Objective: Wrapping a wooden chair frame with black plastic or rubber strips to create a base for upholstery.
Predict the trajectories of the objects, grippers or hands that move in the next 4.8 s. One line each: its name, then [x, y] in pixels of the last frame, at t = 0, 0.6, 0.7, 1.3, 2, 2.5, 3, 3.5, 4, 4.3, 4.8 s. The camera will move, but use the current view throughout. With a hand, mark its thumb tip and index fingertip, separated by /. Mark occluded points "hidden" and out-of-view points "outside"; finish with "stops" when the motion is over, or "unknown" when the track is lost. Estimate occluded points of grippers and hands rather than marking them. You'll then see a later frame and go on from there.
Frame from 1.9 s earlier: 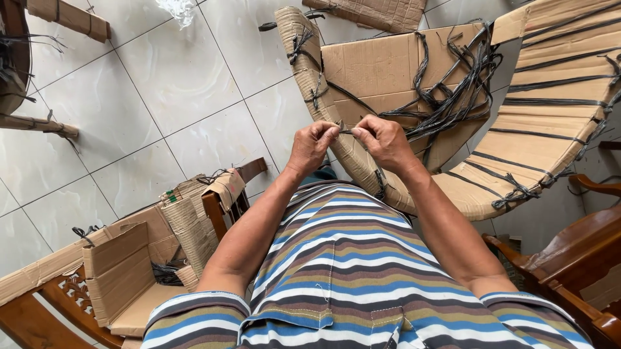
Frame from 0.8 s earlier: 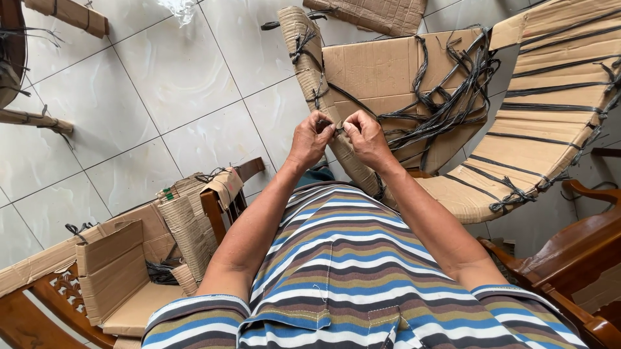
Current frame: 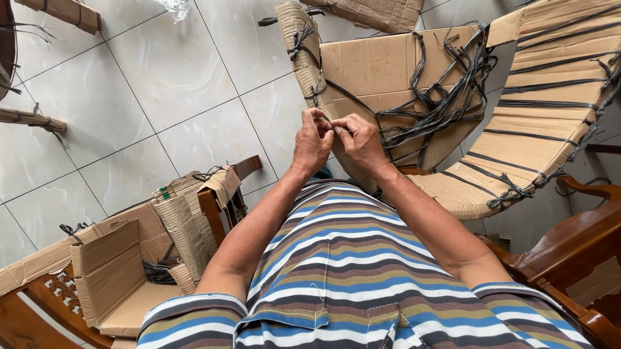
cardboard-wrapped curved wooden chair: [422, 107] [422, 107] [422, 107] [422, 107] [434, 117] [455, 116] [450, 113] [433, 99] [423, 92] [427, 98] [433, 103]
black plastic strip: hidden hidden hidden hidden hidden hidden hidden hidden [389, 129] [392, 132] [412, 120]
left hand: [330, 133]/[322, 116] [327, 136]/[326, 123] [328, 135]/[327, 126] [330, 136]/[327, 137] [340, 139]/[318, 125] [347, 140]/[314, 128] [341, 137]/[317, 135] [339, 139]/[310, 139] [343, 134]/[317, 135] [342, 135]/[313, 135] [346, 134]/[318, 133]
right hand: [337, 127]/[331, 124] [334, 131]/[335, 133] [335, 131]/[334, 134] [332, 128]/[332, 127] [366, 154]/[364, 152] [396, 184]/[390, 180] [409, 179]/[403, 177] [410, 151]/[409, 149] [407, 132]/[407, 117] [410, 132]/[410, 126] [428, 123]/[423, 122]

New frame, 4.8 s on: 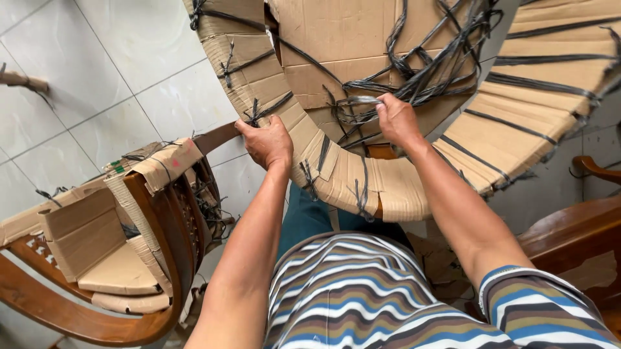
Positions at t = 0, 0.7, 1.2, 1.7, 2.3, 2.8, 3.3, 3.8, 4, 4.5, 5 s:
cardboard-wrapped curved wooden chair: [383, 82] [383, 95] stops
black plastic strip: [364, 101] [297, 222] [336, 234] [440, 223] [365, 216] [407, 124] [321, 110] [321, 123] [321, 122] [320, 127] [287, 139]
left hand: [273, 120]/[241, 118] [263, 158]/[237, 138] [265, 217]/[257, 225] [285, 219]/[278, 223] [348, 219]/[350, 225] [253, 172]/[259, 178] [284, 152]/[287, 153] [299, 147]/[301, 154] [299, 143]/[298, 151] [295, 146]/[290, 157] [235, 183]/[240, 190]
right hand: [380, 106]/[376, 103] [298, 233]/[292, 229] [409, 250]/[411, 266] outside/[617, 237] [388, 220]/[377, 225] [415, 128]/[408, 126] [326, 116]/[323, 114] [320, 125]/[308, 127] [320, 125]/[306, 126] [318, 122]/[315, 126] [356, 111]/[362, 122]

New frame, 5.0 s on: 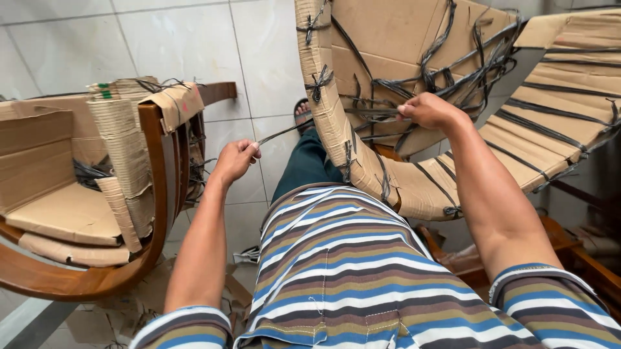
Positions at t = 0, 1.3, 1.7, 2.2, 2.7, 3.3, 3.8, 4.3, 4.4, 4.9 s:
black plastic strip: [325, 116] [347, 132] [339, 128] [344, 131] [352, 126] [351, 135] [349, 140] [340, 136] [340, 134] [332, 132]
left hand: [256, 147]/[259, 155] [345, 134]/[343, 113] [330, 134]/[336, 117] [337, 140]/[338, 139] [343, 128]/[347, 128] [351, 138]/[355, 143] [340, 136]/[336, 140] [342, 134]/[339, 142] [341, 130]/[333, 141] [332, 113]/[329, 128]
right hand: [402, 109]/[401, 121] [356, 146]/[357, 153] [337, 137]/[334, 147] [344, 135]/[341, 146] [350, 141]/[349, 145] [351, 144]/[356, 128] [368, 143]/[369, 144] [347, 153]/[343, 131] [344, 147]/[345, 130] [336, 149]/[329, 144]

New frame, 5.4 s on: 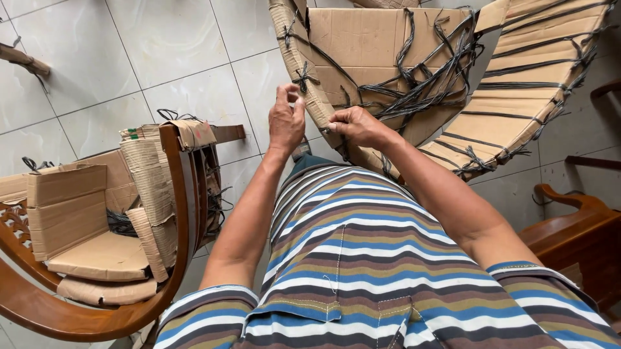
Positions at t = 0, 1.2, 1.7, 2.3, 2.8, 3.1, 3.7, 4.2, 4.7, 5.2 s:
black plastic strip: [327, 129] [336, 120] [335, 112] [322, 111] [325, 106] [324, 112] [327, 108] [326, 121] stops
left hand: [303, 103]/[304, 92] [314, 133]/[315, 138] [334, 120]/[336, 115] [333, 113]/[332, 112] [325, 119]/[316, 98] [327, 124]/[320, 100] [320, 121]/[322, 103] [328, 125]/[325, 120] [329, 123]/[321, 128] [325, 123]/[319, 127]
right hand: [328, 128]/[323, 130] [367, 112]/[368, 118] [343, 112]/[344, 118] [331, 109]/[328, 111] [330, 111]/[329, 112] [330, 112]/[326, 111] [328, 117]/[329, 118] [328, 118]/[326, 121] [326, 119]/[326, 122] [327, 113]/[329, 116]

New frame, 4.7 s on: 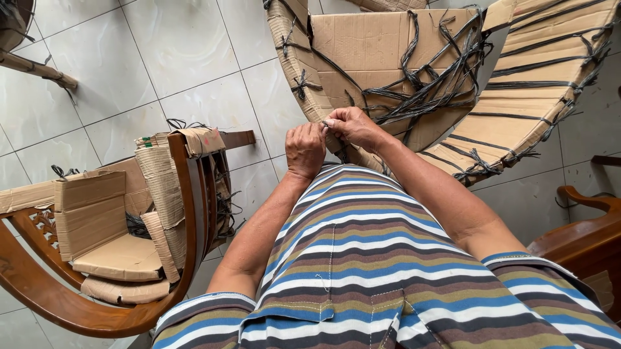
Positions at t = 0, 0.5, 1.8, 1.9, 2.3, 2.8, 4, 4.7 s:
cardboard-wrapped curved wooden chair: [415, 80] [415, 80] [402, 83] [400, 84] [400, 71] [405, 70] [395, 83] [395, 83]
black plastic strip: hidden hidden hidden hidden hidden [429, 109] [419, 80] [329, 116]
left hand: [327, 128]/[320, 132] [323, 128]/[317, 132] [303, 75]/[276, 64] [303, 76]/[275, 65] [297, 81]/[271, 68] [299, 75]/[275, 67] [318, 90]/[326, 93] [289, 56]/[308, 67]
right hand: [325, 123]/[325, 126] [326, 118]/[328, 121] [374, 146]/[372, 142] [375, 146]/[373, 141] [427, 118]/[428, 114] [442, 106]/[444, 100] [444, 130]/[433, 107] [367, 145]/[364, 140]

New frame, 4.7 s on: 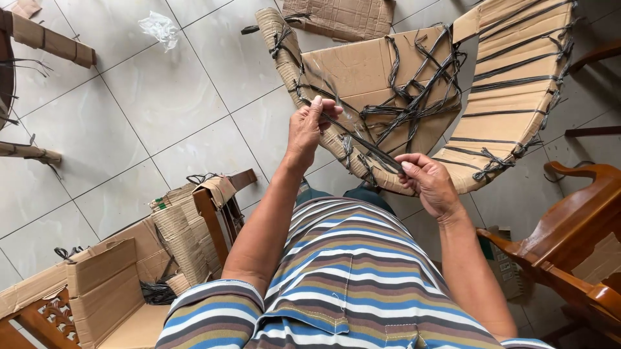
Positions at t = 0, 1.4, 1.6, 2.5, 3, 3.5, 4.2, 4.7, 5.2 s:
black plastic strip: [364, 143] [326, 164] [331, 150] [407, 106] [379, 91] [383, 94] [384, 79] [363, 81] [340, 72]
left hand: [319, 96]/[336, 102] [307, 162]/[307, 164] [305, 148]/[306, 150] [254, 175]/[256, 179] [321, 80]/[351, 88] [353, 94]/[357, 88] [357, 81]/[354, 70] [335, 79]/[334, 62] [307, 51]/[302, 41]
right hand: [404, 163]/[399, 159] [349, 164]/[347, 162] [359, 150]/[357, 150] [426, 106]/[427, 108] [401, 84]/[401, 92] [412, 86]/[411, 92] [389, 92]/[381, 103] [450, 95]/[443, 103] [474, 108]/[469, 101]

